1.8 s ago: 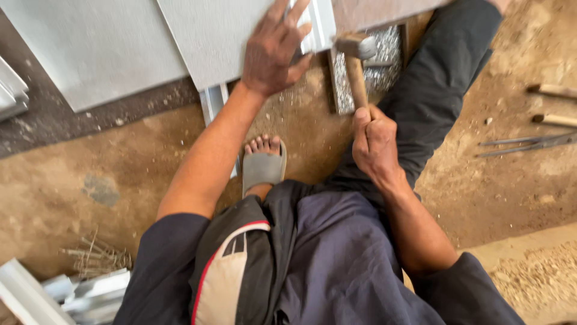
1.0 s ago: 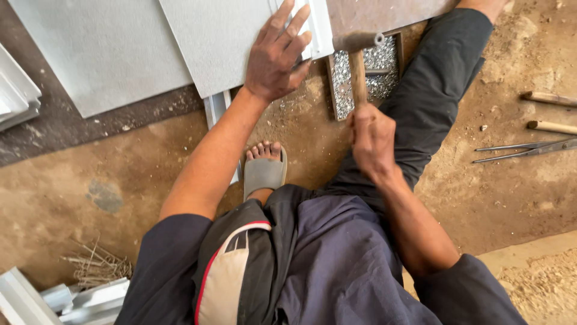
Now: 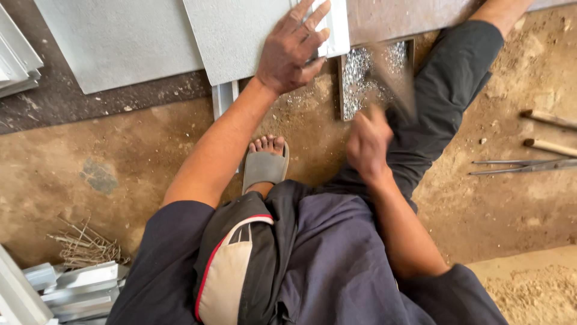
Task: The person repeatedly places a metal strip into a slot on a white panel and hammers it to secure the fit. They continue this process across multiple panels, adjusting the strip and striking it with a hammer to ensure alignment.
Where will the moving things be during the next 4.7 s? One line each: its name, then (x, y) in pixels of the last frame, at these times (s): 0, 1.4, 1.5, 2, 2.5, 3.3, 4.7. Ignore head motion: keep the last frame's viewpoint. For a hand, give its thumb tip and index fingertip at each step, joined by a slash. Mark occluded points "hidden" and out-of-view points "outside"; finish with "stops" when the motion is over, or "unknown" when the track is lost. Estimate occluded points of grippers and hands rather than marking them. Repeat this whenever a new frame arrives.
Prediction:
wooden-handled hammer: (383, 90) (324, 130) (324, 130) (324, 130) (324, 130) (324, 130) (347, 71)
white metal panel with riveted rail: (261, 32) (276, 30) (276, 32) (278, 32) (281, 30) (279, 33) (285, 32)
left hand: (321, 56)/(325, 36) (300, 57)/(318, 33) (301, 60)/(320, 32) (307, 64)/(320, 31) stops
right hand: (358, 118)/(357, 130) (354, 90)/(353, 97) (345, 84)/(342, 90) (322, 74)/(322, 69) (324, 59)/(321, 57) (320, 109)/(330, 97) (351, 107)/(347, 131)

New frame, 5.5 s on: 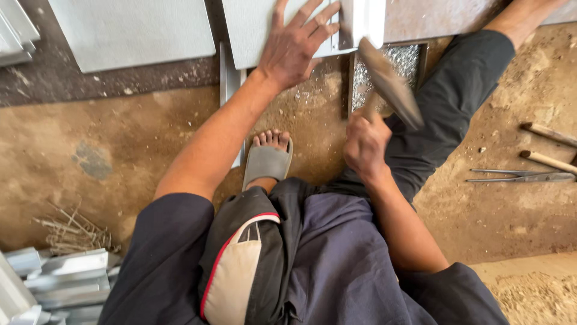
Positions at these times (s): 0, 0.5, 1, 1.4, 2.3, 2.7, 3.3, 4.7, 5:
wooden-handled hammer: (379, 95) (359, 73) (362, 95) (352, 75) (324, 125) (324, 122) (328, 125) stops
white metal panel with riveted rail: (303, 27) (302, 17) (303, 24) (304, 28) (310, 19) (313, 10) (313, 10) (359, 9) (355, 7)
folded metal strip: (231, 101) (231, 101) (231, 101) (231, 101) (231, 101) (248, 119) (191, 118) (321, 5) (313, 4)
left hand: (316, 55)/(337, 24) (319, 56)/(338, 25) (316, 51)/(338, 26) (308, 46)/(337, 26) (238, 27)/outside (234, 42)/(209, 18) (199, 130)/(177, 97) outside outside
right hand: (361, 112)/(355, 124) (361, 110)/(358, 128) (361, 120)/(348, 147) (355, 104)/(352, 129) (316, 141)/(327, 156) (320, 134)/(331, 133) (380, 60)/(357, 69) (337, 55)/(339, 42) (325, 53)/(328, 34)

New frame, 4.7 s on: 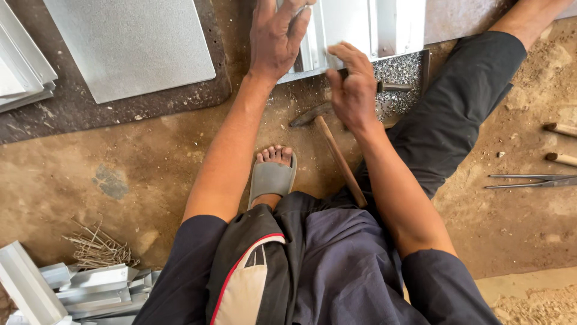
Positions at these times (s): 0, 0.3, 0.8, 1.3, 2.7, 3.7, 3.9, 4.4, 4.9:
white metal panel with riveted rail: (347, 29) (343, 28) outside outside outside (341, 31) (343, 36) (349, 42) (352, 41)
folded metal strip: (309, 27) (298, 28) outside outside outside (301, 34) (302, 40) (307, 45) (309, 44)
left hand: (307, 13)/outside (309, 19)/(304, 8) (312, 12)/outside (314, 11)/outside (305, 26)/(270, 3) (304, 33)/(273, 9) (304, 33)/(274, 8) (305, 33)/(272, 2) (304, 30)/outside
right hand: (334, 71)/(335, 59) (322, 69)/(323, 51) (322, 60)/(322, 44) (322, 63)/(323, 43) (360, 112)/(362, 100) (369, 106)/(371, 110) (352, 104)/(350, 104) (328, 76)/(328, 74) (333, 69)/(329, 73)

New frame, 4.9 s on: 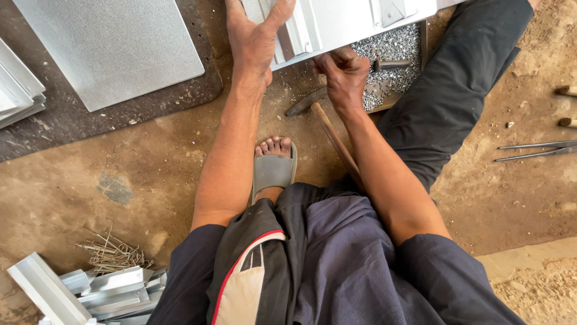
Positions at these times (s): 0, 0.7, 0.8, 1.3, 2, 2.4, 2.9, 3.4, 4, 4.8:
wooden-handled hammer: (329, 128) (329, 128) (329, 128) (345, 98) (348, 78) (337, 69) (348, 79) (337, 70) (341, 116) (323, 130)
white metal panel with riveted rail: (341, 18) (336, 20) (334, 19) outside (335, 3) (335, 7) (335, 11) (334, 1) (334, 0) outside
folded metal strip: (294, 25) (292, 27) (290, 28) outside (291, 14) (291, 20) (292, 22) (293, 13) (293, 14) outside
left hand: (290, 12)/outside (292, 18)/outside (292, 18)/outside (292, 6)/outside (293, 11)/outside (295, 9)/outside (295, 9)/outside (296, 4)/outside (298, 8)/outside (283, 1)/outside
right hand: (325, 51)/(321, 55) (348, 45)/(346, 55) (344, 59)/(341, 66) (346, 136)/(363, 143) (361, 112)/(360, 127) (357, 109)/(363, 125) (368, 111)/(360, 144) (353, 100)/(357, 119) (355, 129)/(358, 153) (361, 85)/(364, 86)

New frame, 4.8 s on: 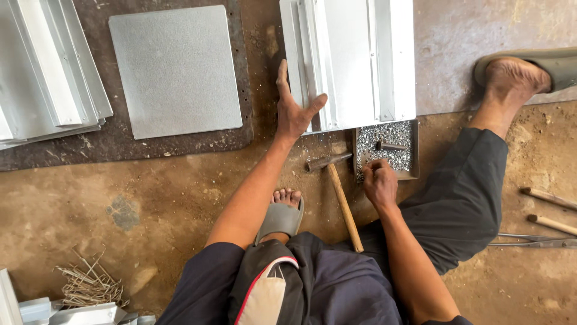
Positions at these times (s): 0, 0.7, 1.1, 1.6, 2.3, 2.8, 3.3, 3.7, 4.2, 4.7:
wooden-handled hammer: (338, 187) (338, 187) (338, 187) (338, 187) (338, 187) (350, 169) (343, 147) (360, 158) (352, 141) (389, 182)
white metal panel with riveted rail: (350, 56) (364, 99) (356, 113) (361, 115) (363, 92) (366, 82) (368, 100) (369, 106) (369, 97) (371, 103)
folded metal strip: (316, 60) (334, 101) (335, 113) (333, 114) (331, 92) (335, 85) (338, 102) (339, 108) (338, 98) (339, 107)
left hand: (321, 96)/(280, 59) (321, 84)/(308, 71) (324, 84)/(307, 78) (323, 86)/(308, 78) (319, 86)/(303, 86) (322, 83)/(306, 96) (323, 85)/(311, 93) stops
right hand: (366, 164)/(369, 165) (337, 155)/(338, 151) (326, 142)/(324, 139) (323, 136)/(321, 134) (341, 146)/(345, 146) (353, 193)/(355, 204) (354, 178)/(357, 193) (355, 182)/(356, 192) (365, 184)/(356, 197) (361, 190)/(359, 197)

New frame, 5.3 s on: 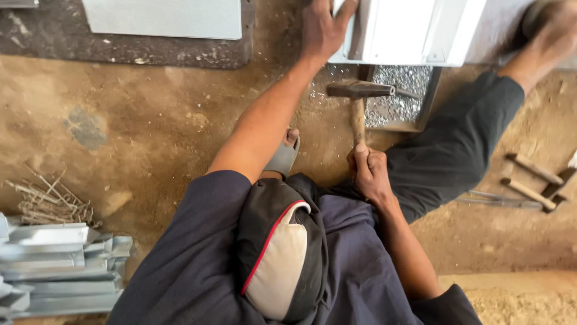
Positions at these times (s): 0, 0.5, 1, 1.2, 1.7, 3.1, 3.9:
wooden-handled hammer: (359, 113) (339, 137) (339, 137) (339, 137) (339, 137) (417, 56) (395, 15)
white metal panel with riveted rail: (406, 30) (406, 40) (406, 49) (408, 13) outside (396, 8) (393, 1)
folded metal strip: (365, 30) (368, 35) (370, 41) outside outside outside outside
right hand: (358, 140)/(354, 163) (368, 121)/(371, 117) (384, 110)/(387, 114) (385, 107)/(385, 107) (351, 102)/(352, 98) (407, 105)/(393, 127) (390, 59)/(385, 91)

